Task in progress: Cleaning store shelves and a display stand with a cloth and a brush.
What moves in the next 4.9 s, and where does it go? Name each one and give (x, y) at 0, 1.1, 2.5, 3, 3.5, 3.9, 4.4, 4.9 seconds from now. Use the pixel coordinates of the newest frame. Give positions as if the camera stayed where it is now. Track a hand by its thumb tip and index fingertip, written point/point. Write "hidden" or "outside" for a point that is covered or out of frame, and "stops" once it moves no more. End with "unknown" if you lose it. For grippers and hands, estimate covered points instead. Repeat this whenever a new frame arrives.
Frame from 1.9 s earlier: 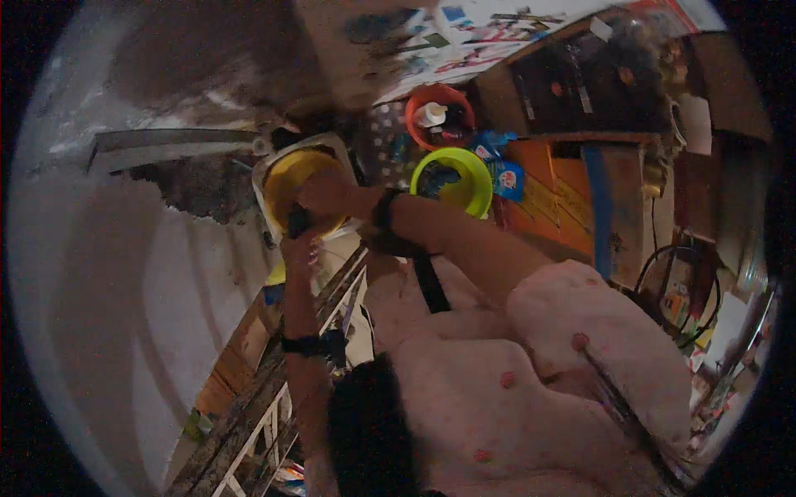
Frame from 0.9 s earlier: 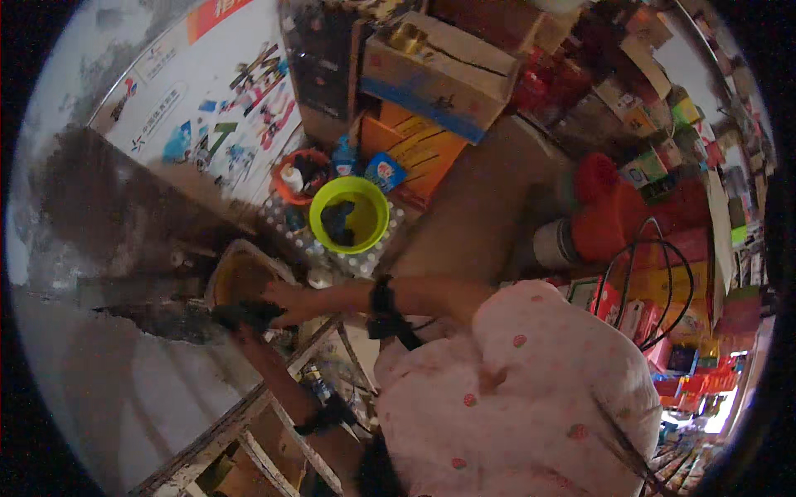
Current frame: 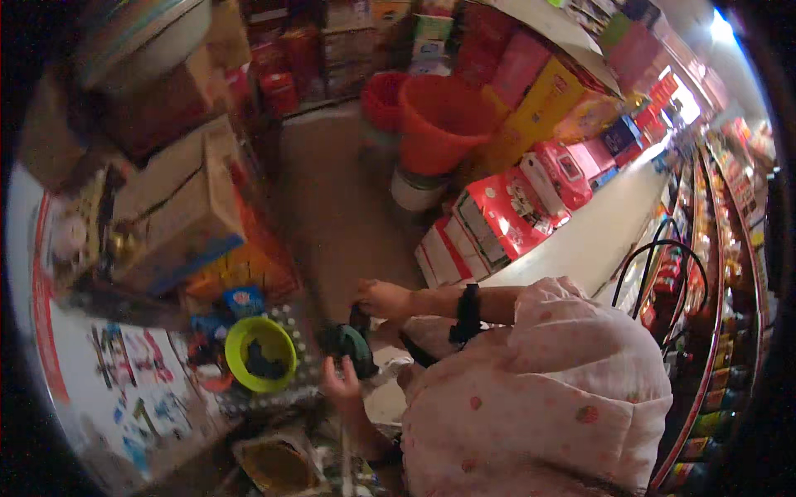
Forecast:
dark grey cleaning cloth: (348, 343) (392, 141) (338, 138) (406, 152) (557, 265) (600, 318) (644, 295) (653, 271)
left hand: (344, 358)/(330, 354) (393, 128)/(389, 129) (371, 127)/(372, 127) (408, 164)/(413, 160) (574, 313)/(599, 301) (598, 314)/(612, 313) (642, 277)/(643, 276) (652, 248)/(654, 250)
right hand: (361, 311)/(353, 305) (489, 169)/(495, 163) (362, 156)/(361, 157) (396, 176)/(394, 166) (533, 308)/(531, 292) (590, 316)/(586, 306) (640, 313)/(635, 301) (651, 280)/(648, 276)

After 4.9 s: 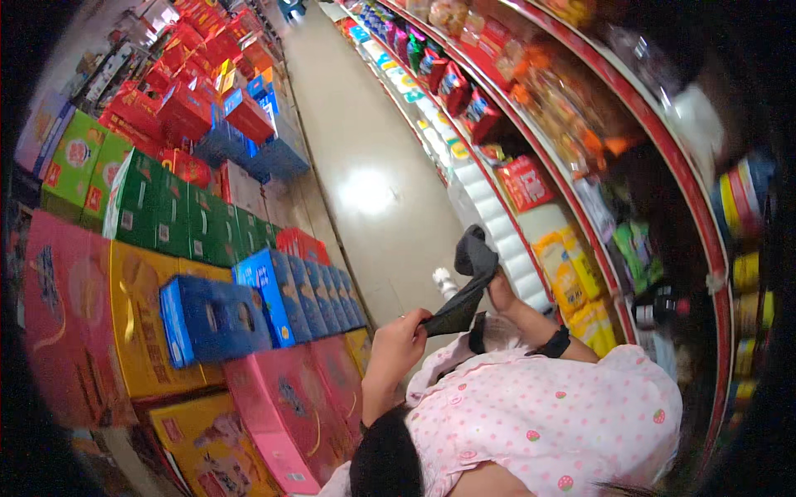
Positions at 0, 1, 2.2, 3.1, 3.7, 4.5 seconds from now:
dark grey cleaning cloth: (470, 283) (348, 62) (305, 24) (292, 8) outside outside
left hand: (422, 326)/(426, 313) (315, 75)/(314, 71) (284, 20)/(284, 18) (270, 15)/(273, 13) (272, 3)/(274, 1) outside
right hand: (484, 265)/(472, 252) (369, 69)/(364, 64) (318, 36)/(321, 35) (300, 12)/(303, 11) outside outside

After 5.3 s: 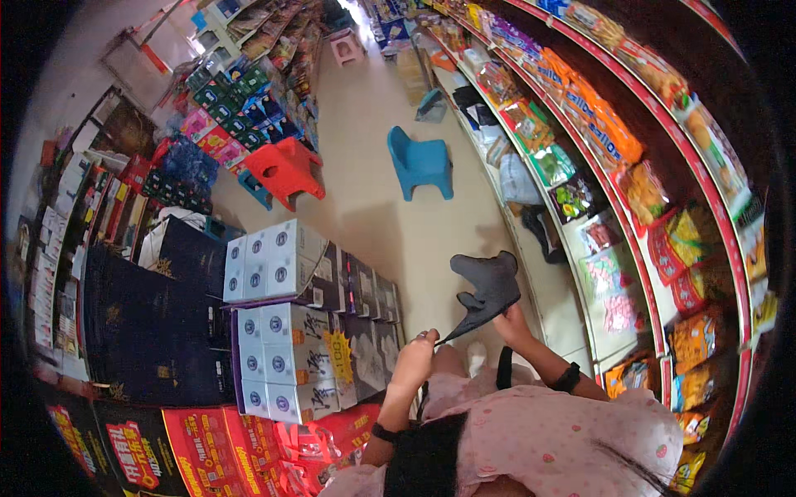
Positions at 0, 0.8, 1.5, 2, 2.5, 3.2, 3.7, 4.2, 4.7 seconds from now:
dark grey cleaning cloth: (486, 288) (457, 158) (387, 127) (353, 104) (366, 66) (362, 61) (359, 42) (362, 30) (356, 25)
left hand: (426, 348)/(434, 339) (406, 197)/(408, 192) (349, 170)/(348, 166) (328, 128)/(330, 126) (330, 102)/(331, 101) (325, 78)/(328, 77) (330, 57)/(332, 55) (340, 44)/(341, 43) (338, 39)/(339, 39)
right hand: (490, 309)/(486, 291) (451, 166)/(455, 157) (392, 135)/(389, 128) (364, 110)/(361, 107) (362, 66)/(365, 66) (374, 63)/(383, 63) (357, 44)/(362, 42) (359, 31)/(362, 29) (357, 25)/(361, 23)

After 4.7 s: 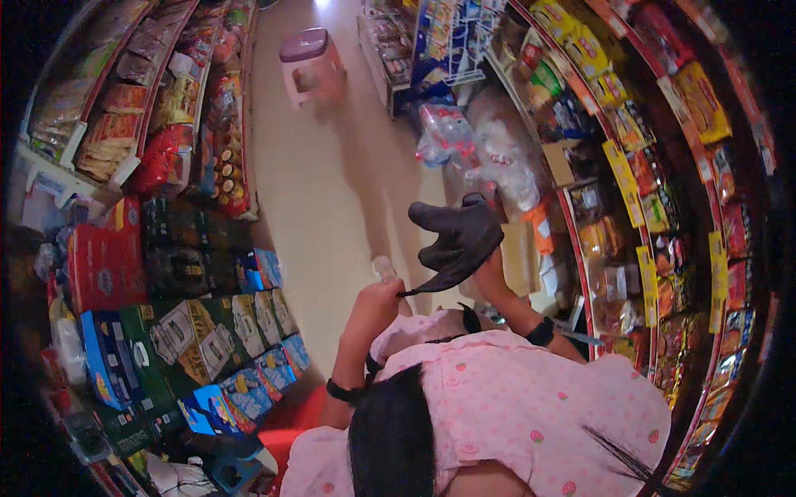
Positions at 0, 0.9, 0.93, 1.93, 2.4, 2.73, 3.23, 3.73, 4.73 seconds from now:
dark grey cleaning cloth: (460, 241) (350, 99) (348, 91) (351, 26) (329, 9) (325, 7) (319, 4) outside outside
left hand: (395, 297)/(397, 294) (308, 162)/(308, 159) (308, 154)/(308, 151) (315, 59)/(314, 59) (289, 36)/(288, 39) (281, 32)/(279, 36) (282, 32)/(280, 37) (296, 12)/(293, 16) outside
right hand: (466, 245)/(474, 224) (350, 94)/(347, 85) (347, 87)/(344, 78) (347, 23)/(348, 16) (326, 5)/(328, 1) (325, 6)/(324, 2) outside outside outside

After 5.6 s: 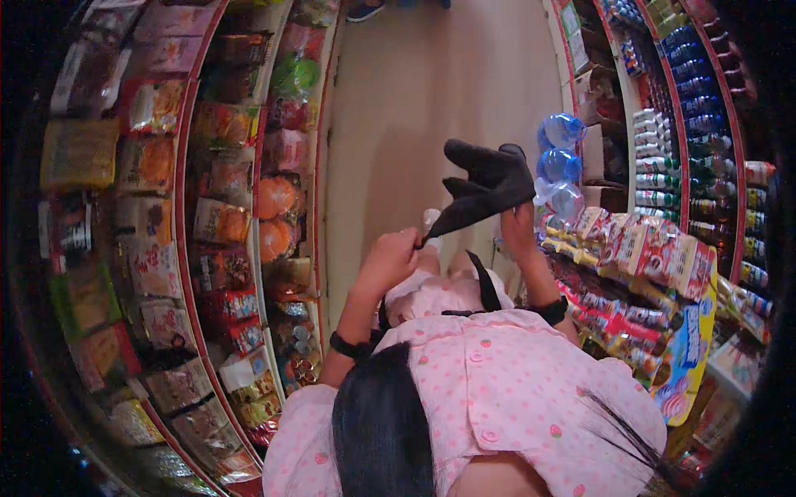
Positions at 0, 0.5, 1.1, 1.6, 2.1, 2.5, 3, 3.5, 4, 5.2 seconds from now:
dark grey cleaning cloth: (488, 184) (535, 100) (576, 63) (588, 9) outside outside outside outside (583, 28) (556, 24)
left hand: (412, 250)/(414, 244) (463, 127)/(469, 124) (505, 31)/(511, 34) outside outside outside outside outside (579, 27)/(583, 26) (555, 25)/(561, 26)
right hand: (501, 201)/(505, 180) (534, 109)/(534, 95) (577, 74)/(582, 68) (588, 16)/(590, 14) outside outside outside/(604, 3) (628, 62)/(636, 65) (625, 58)/(634, 65) (638, 74)/(645, 76)

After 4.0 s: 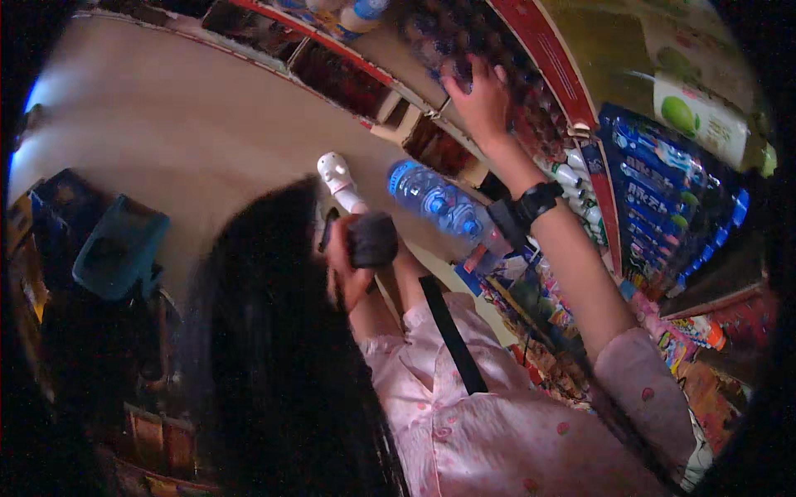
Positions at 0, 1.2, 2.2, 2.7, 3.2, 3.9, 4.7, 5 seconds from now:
dark grey cleaning cloth: (368, 240) (319, 252) (324, 249) (331, 254) (330, 252) (327, 236) (335, 243) (337, 246)
left hand: (367, 255)/(354, 217) (327, 263)/(321, 236) (330, 268)/(322, 235) (335, 265)/(331, 239) (335, 263)/(332, 239) (330, 254)/(323, 223) (336, 256)/(335, 229) (336, 259)/(336, 231)
right hand: (443, 76)/(468, 58) (485, 66)/(498, 49) (509, 55)/(521, 32) (503, 50)/(505, 32) (513, 70)/(521, 49) (533, 99)/(543, 83) (531, 98)/(540, 80) (548, 119)/(559, 101)

